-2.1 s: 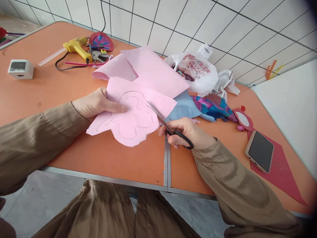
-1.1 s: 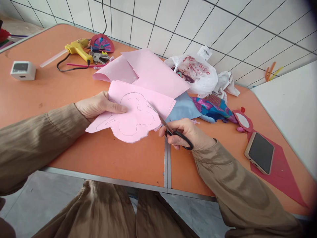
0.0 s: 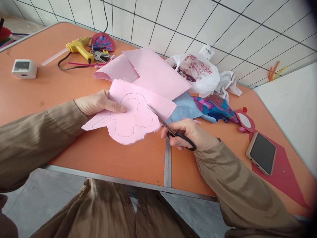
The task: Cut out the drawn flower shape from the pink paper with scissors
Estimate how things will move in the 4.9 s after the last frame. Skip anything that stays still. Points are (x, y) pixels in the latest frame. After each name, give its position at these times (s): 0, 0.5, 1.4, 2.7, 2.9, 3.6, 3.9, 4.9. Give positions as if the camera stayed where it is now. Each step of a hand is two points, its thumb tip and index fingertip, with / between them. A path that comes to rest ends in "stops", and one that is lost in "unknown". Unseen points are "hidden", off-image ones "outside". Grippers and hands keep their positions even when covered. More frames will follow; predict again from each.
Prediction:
left hand: (131, 110)/(138, 104) (131, 112)/(137, 105) (135, 116)/(139, 108) (135, 115)/(140, 107) (134, 115)/(139, 107) stops

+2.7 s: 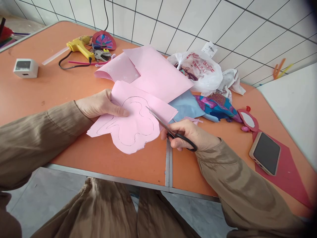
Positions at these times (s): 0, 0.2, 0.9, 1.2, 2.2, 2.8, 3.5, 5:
pink paper with drawn flower: (133, 116) (133, 116) (131, 117) (131, 117) (134, 116) (135, 118) (137, 117) (131, 100)
black-handled scissors: (171, 132) (172, 132) (171, 134) (171, 133) (172, 132) (173, 134) (173, 131) (187, 125)
left hand: (136, 114)/(141, 106) (135, 114)/(140, 106) (133, 116)/(140, 108) (132, 116)/(142, 107) (133, 115)/(140, 106) (137, 106)/(138, 106) (136, 105)/(140, 103) (128, 86)/(128, 88)
right hand: (169, 146)/(164, 140) (170, 147)/(163, 139) (170, 148)/(165, 142) (170, 148)/(165, 142) (169, 146)/(164, 140) (175, 149)/(164, 141) (175, 143)/(169, 140) (194, 138)/(174, 133)

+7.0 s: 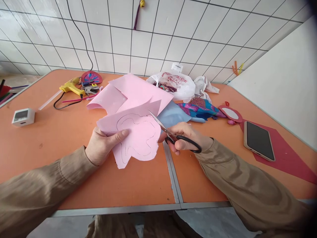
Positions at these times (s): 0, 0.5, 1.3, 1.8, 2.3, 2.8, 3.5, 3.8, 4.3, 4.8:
pink paper with drawn flower: (133, 132) (133, 133) (126, 122) (124, 119) (118, 115) (124, 122) (134, 141) (133, 144) (133, 146) (133, 147)
black-handled scissors: (172, 136) (171, 135) (171, 132) (168, 126) (162, 132) (169, 133) (169, 143) (169, 145) (167, 145) (167, 147)
left hand: (129, 129)/(128, 122) (129, 133)/(128, 124) (124, 122)/(120, 119) (120, 120)/(117, 117) (116, 116)/(113, 112) (123, 121)/(123, 115) (133, 137)/(134, 130) (134, 139)/(136, 131) (134, 135)/(134, 133) (136, 135)/(134, 135)
right hand: (175, 147)/(160, 143) (172, 148)/(158, 142) (172, 142)/(159, 140) (163, 130)/(157, 131) (159, 135)/(151, 137) (173, 140)/(160, 143) (169, 153)/(167, 153) (170, 157)/(167, 154) (169, 159)/(166, 156) (167, 161)/(166, 157)

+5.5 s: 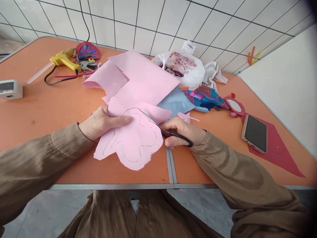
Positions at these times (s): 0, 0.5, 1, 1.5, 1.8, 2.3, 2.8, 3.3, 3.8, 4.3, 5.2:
pink paper with drawn flower: (132, 131) (132, 131) (132, 130) (132, 130) (132, 130) (132, 130) (133, 130) (133, 130) (137, 130) (139, 130) (141, 130)
black-handled scissors: (166, 133) (166, 133) (166, 132) (166, 133) (166, 133) (166, 133) (166, 132) (167, 131) (172, 131) (174, 131) (176, 131)
left hand: (136, 117)/(133, 117) (137, 117)/(134, 117) (136, 116)/(134, 117) (136, 117)/(134, 117) (136, 116)/(133, 117) (137, 116)/(134, 117) (136, 115)/(134, 116) (136, 115)/(135, 116) (136, 118)/(138, 114) (138, 116)/(138, 115) (138, 117)/(141, 114)
right hand: (164, 145)/(162, 143) (163, 145)/(160, 142) (158, 147)/(159, 142) (157, 146)/(160, 142) (157, 145)/(160, 141) (158, 145)/(159, 142) (156, 144)/(161, 141) (158, 145)/(163, 140) (158, 144)/(164, 139) (157, 142)/(164, 138) (158, 141)/(159, 137)

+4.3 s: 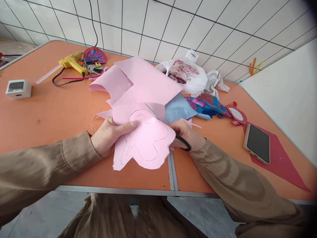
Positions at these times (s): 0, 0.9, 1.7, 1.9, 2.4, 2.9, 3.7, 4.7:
pink paper with drawn flower: (142, 134) (144, 134) (146, 134) (147, 135) (148, 135) (148, 135) (147, 136) (140, 136)
black-handled scissors: (176, 137) (178, 137) (181, 138) (182, 140) (184, 140) (185, 140) (183, 137) (175, 134)
left hand: (142, 120)/(142, 119) (143, 121)/(145, 118) (142, 124)/(145, 118) (144, 125)/(146, 118) (146, 128)/(151, 118) (145, 128)/(151, 117) (143, 126)/(145, 120) (141, 122)/(139, 119)
right hand: (159, 147)/(167, 143) (160, 146)/(161, 142) (161, 144)/(161, 142) (166, 136)/(160, 141) (165, 135)/(162, 141) (164, 137)/(162, 141) (161, 143)/(161, 142) (163, 145)/(169, 142)

